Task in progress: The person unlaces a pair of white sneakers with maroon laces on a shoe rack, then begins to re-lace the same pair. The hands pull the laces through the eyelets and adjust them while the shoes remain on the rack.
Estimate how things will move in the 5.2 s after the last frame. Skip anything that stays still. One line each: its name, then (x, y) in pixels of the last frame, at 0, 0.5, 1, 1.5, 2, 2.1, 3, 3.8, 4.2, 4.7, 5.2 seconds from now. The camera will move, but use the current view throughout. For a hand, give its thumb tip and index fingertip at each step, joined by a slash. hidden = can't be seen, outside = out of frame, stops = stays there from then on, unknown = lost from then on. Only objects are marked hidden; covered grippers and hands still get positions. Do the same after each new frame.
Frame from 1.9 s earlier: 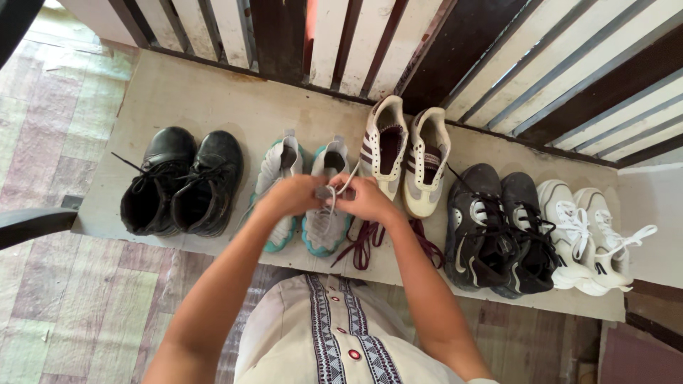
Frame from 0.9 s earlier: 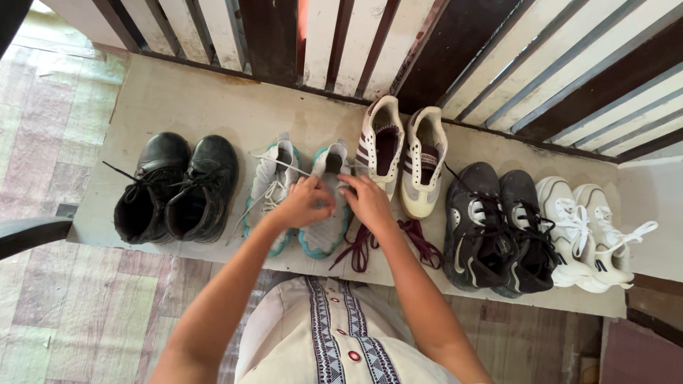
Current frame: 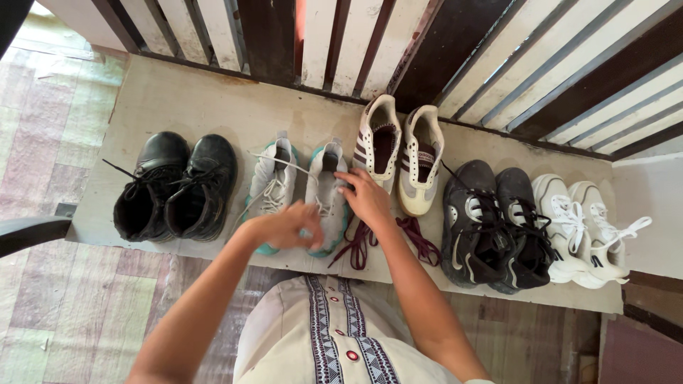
light grey shoelace: (319, 199) (304, 163) (302, 166) (299, 162) (300, 163) (301, 163) (310, 214) (317, 215) (318, 219) (319, 212) (318, 208)
left hand: (311, 245)/(319, 239) (333, 205)/(330, 202) (330, 204)/(324, 197) (328, 203)/(328, 199) (329, 200)/(327, 197) (330, 200)/(328, 197) (313, 178)/(305, 173) (309, 179)/(304, 178) (304, 176)/(300, 177) (300, 173)/(303, 165) (308, 186)/(311, 173)
right hand: (339, 190)/(337, 175) (339, 191)/(336, 174) (337, 185)/(332, 176) (331, 183)/(341, 190) (332, 195)/(333, 189) (333, 194)/(336, 183) (317, 200)/(320, 195) (326, 220)/(341, 215) (315, 216)/(318, 214) (329, 200)/(328, 194) (321, 202)/(321, 199)

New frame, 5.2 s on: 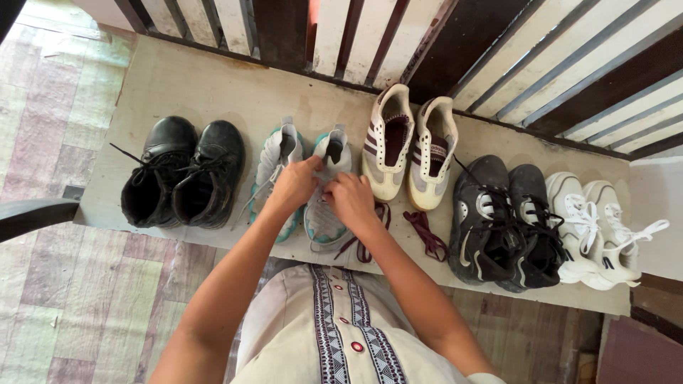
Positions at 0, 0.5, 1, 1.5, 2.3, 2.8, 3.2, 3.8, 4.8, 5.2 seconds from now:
light grey shoelace: (324, 203) (328, 198) (343, 188) (331, 192) (334, 190) (334, 191) (333, 192) (333, 191) (345, 201) (341, 201)
left hand: (315, 179)/(319, 167) (312, 177)/(318, 166) (312, 182)/(322, 169) (318, 176)/(325, 164) (321, 187)/(321, 178) (323, 184)/(331, 181) (320, 187)/(327, 183) (320, 186)/(322, 184) (339, 188)/(335, 183) (320, 190)/(321, 182)
right hand: (328, 197)/(328, 193) (343, 189)/(340, 174) (371, 164)/(376, 158) (331, 190)/(332, 183) (341, 187)/(338, 178) (335, 189)/(333, 185) (337, 191)/(336, 189) (343, 180)/(343, 180) (354, 189)/(344, 173) (357, 189)/(343, 176)

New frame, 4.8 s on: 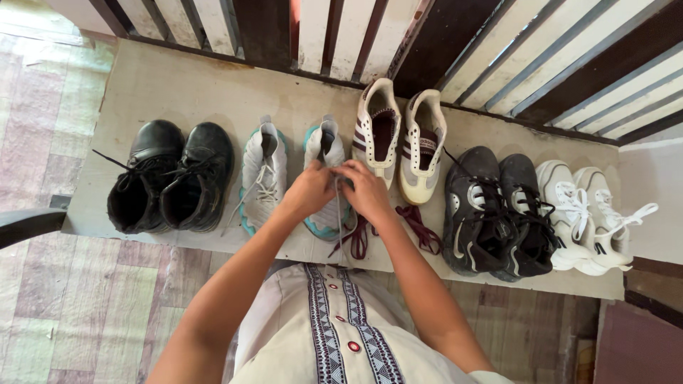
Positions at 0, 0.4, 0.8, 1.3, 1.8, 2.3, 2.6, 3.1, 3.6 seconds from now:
light grey shoelace: (337, 198) (332, 198) (323, 195) (329, 196) (319, 194) (320, 197) (320, 195) (318, 191) (311, 200)
left hand: (330, 186)/(326, 181) (311, 189)/(312, 181) (296, 168)/(295, 163) (313, 182)/(316, 173) (298, 180)/(303, 168) (316, 185)/(319, 183) (315, 183)/(316, 181) (309, 169)/(306, 165) (299, 210)/(299, 199)
right hand: (345, 186)/(335, 171) (348, 186)/(334, 174) (335, 181)/(333, 175) (335, 190)/(330, 176) (333, 189)/(328, 176) (325, 191)/(328, 185) (329, 193)/(331, 187) (330, 195)/(330, 191) (310, 197)/(311, 192)

